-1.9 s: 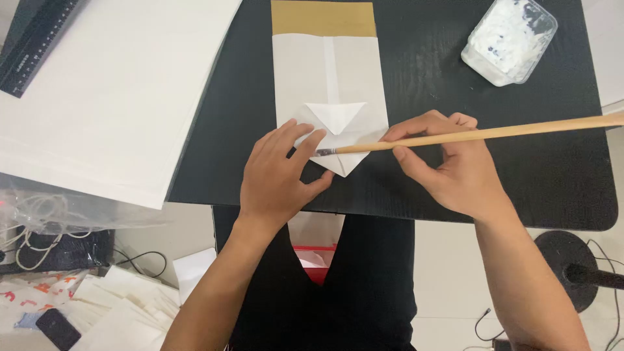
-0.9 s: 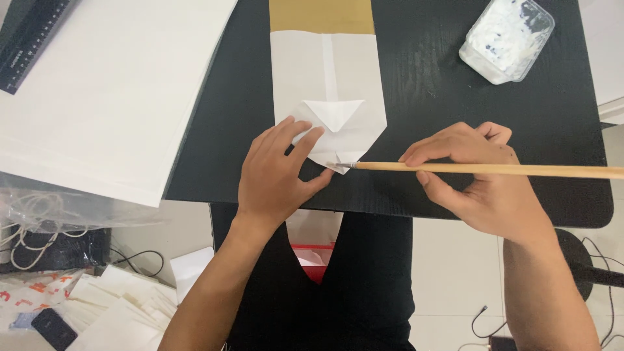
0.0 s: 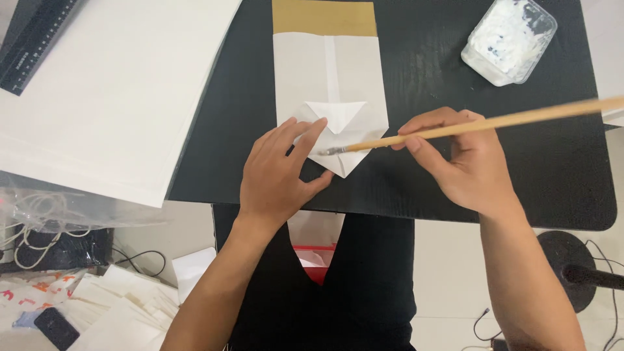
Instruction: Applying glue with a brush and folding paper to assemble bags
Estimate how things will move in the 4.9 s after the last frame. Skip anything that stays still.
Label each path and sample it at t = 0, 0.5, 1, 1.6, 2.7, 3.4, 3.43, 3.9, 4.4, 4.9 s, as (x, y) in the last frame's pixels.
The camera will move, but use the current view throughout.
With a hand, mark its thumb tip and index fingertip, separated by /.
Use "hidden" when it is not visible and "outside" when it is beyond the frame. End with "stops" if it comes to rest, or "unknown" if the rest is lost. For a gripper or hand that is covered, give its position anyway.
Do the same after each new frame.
wooden-handled glue brush: (478, 125) (469, 114) (483, 119) (489, 168) (491, 183) (488, 173) (490, 174) (496, 194) (489, 233) (504, 223)
left hand: (328, 167)/(323, 124) (327, 168)/(322, 120) (334, 165)/(322, 121) (330, 168)/(321, 123) (332, 166)/(322, 123) (333, 168)/(322, 123) (333, 168)/(322, 123) (332, 170)/(326, 123) (337, 172)/(341, 122) (336, 174)/(341, 125)
right hand: (404, 137)/(399, 132) (393, 130)/(389, 135) (422, 125)/(420, 136) (428, 166)/(424, 174) (423, 174)/(411, 181) (414, 169)/(406, 174) (419, 169)/(410, 175) (446, 182)/(441, 176) (427, 207)/(421, 206) (446, 193)/(436, 193)

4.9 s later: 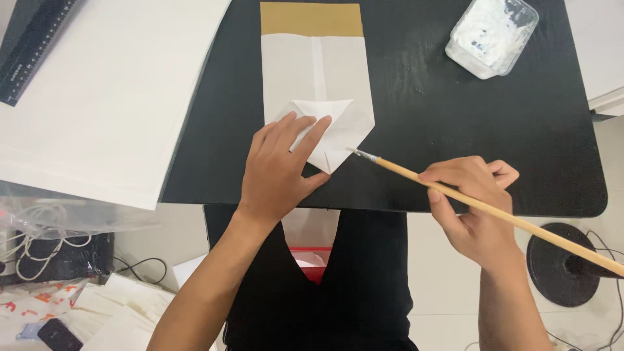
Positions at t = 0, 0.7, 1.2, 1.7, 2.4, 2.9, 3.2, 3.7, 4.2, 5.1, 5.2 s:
wooden-handled glue brush: (487, 210) (486, 204) (484, 199) (479, 204) (479, 197) (472, 186) (462, 188) (469, 190) (482, 208) (505, 80) (502, 83)
left hand: (326, 171)/(327, 122) (328, 167)/(325, 121) (325, 172)/(324, 121) (331, 167)/(320, 122) (331, 163)/(318, 123) (331, 162)/(317, 121) (326, 167)/(316, 122) (329, 165)/(316, 122) (320, 162)/(317, 121) (314, 156)/(303, 109) (313, 156)/(301, 109)
right hand: (431, 184)/(421, 184) (426, 181)/(418, 186) (425, 178)/(415, 182) (415, 191)/(407, 192) (417, 181)/(411, 183) (409, 175)/(402, 176) (393, 178)/(386, 180) (420, 176)/(414, 183) (423, 181)/(414, 182) (487, 85)/(501, 69) (478, 93)/(508, 63)

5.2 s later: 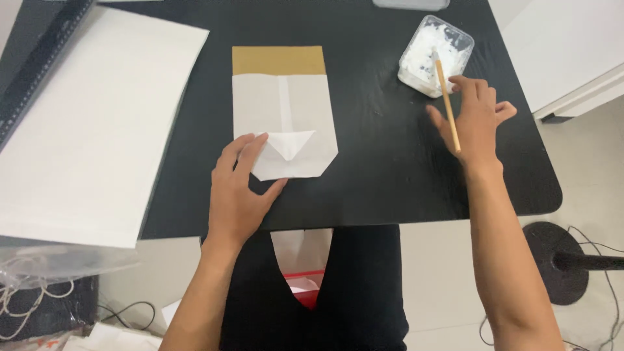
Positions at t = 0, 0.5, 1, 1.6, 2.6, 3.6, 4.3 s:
left hand: (283, 179)/(266, 137) (280, 174)/(262, 138) (281, 167)/(268, 139) (279, 165)/(269, 141) (261, 164)/(269, 148) (326, 209)/(283, 169) (302, 191)/(272, 164)
right hand: (428, 109)/(448, 82) (431, 171)/(434, 177) (315, 152)/(311, 145) (295, 153)/(293, 149) (293, 145)/(290, 133) (294, 144)/(291, 115) (295, 145)/(294, 115)

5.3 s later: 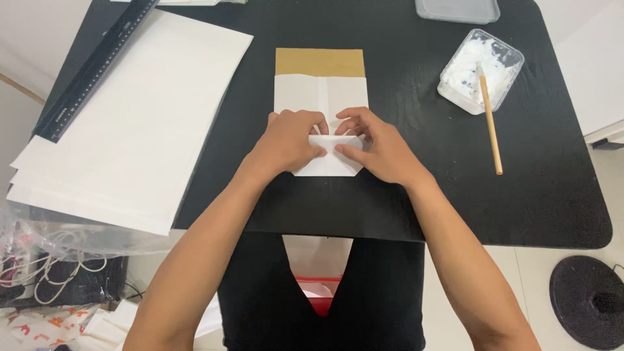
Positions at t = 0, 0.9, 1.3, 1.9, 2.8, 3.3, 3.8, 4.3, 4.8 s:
white and brown paper bag: (322, 110) (322, 130) (331, 165) (333, 178) (316, 168) (304, 133) (306, 120) (309, 117) (310, 117)
wooden-handled glue brush: (489, 117) (489, 117) (489, 117) (489, 117) (489, 117) (489, 117) (521, 93) (567, 77) (573, 62)
left hand: (321, 151)/(325, 135) (315, 182)/(318, 174) (309, 241)/(314, 233) (310, 246)/(315, 246) (313, 196)/(311, 200) (292, 166)/(299, 158) (323, 187)/(309, 160) (312, 184)/(317, 165) (312, 185)/(315, 169)
right hand: (339, 149)/(337, 117) (353, 200)/(342, 175) (358, 242)/(353, 234) (380, 228)/(374, 244) (357, 241)/(394, 217) (539, 166)/(548, 154) (518, 93)/(517, 92) (562, 68)/(554, 76) (557, 60)/(555, 61)

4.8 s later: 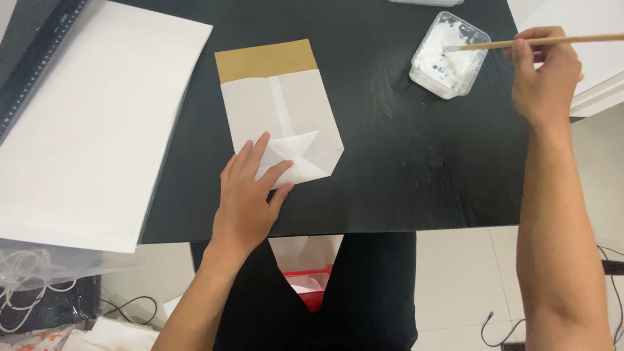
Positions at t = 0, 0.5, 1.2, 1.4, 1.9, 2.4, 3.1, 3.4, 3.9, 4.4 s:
wooden-handled glue brush: (536, 42) (536, 48) (421, 145) (410, 143) (411, 145) (422, 148) (414, 152) (426, 150) (532, 71) (519, 42)
left hand: (288, 183)/(290, 166) (290, 184)/(291, 165) (287, 181)/(288, 170) (288, 180)/(288, 169) (295, 171)/(287, 129) (292, 167)/(289, 131) (291, 161)/(289, 133) stops
right hand: (521, 40)/(519, 41) (543, 38)/(546, 48) (425, 137)/(418, 145) (413, 134)/(404, 143) (409, 139)/(403, 143) (411, 145)/(409, 143) (404, 152)/(403, 150) (416, 149)/(416, 148) (583, 72)/(561, 76) (500, 42)/(499, 44)

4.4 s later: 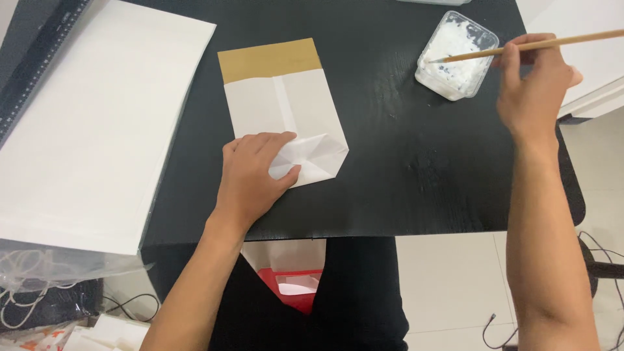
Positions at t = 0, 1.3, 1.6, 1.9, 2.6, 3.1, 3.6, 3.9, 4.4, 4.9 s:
wooden-handled glue brush: (531, 46) (533, 33) (539, 32) (542, 26) (467, 106) (429, 141) (423, 145) (432, 149) (429, 159) (426, 165)
right hand: (512, 45)/(510, 47) (513, 47)/(505, 41) (524, 43)/(518, 41) (553, 16)/(555, 19) (483, 90)/(481, 100) (421, 137)/(417, 140) (410, 143)/(406, 141) (417, 147)/(415, 145) (412, 157)/(411, 156) (411, 165)/(411, 161)

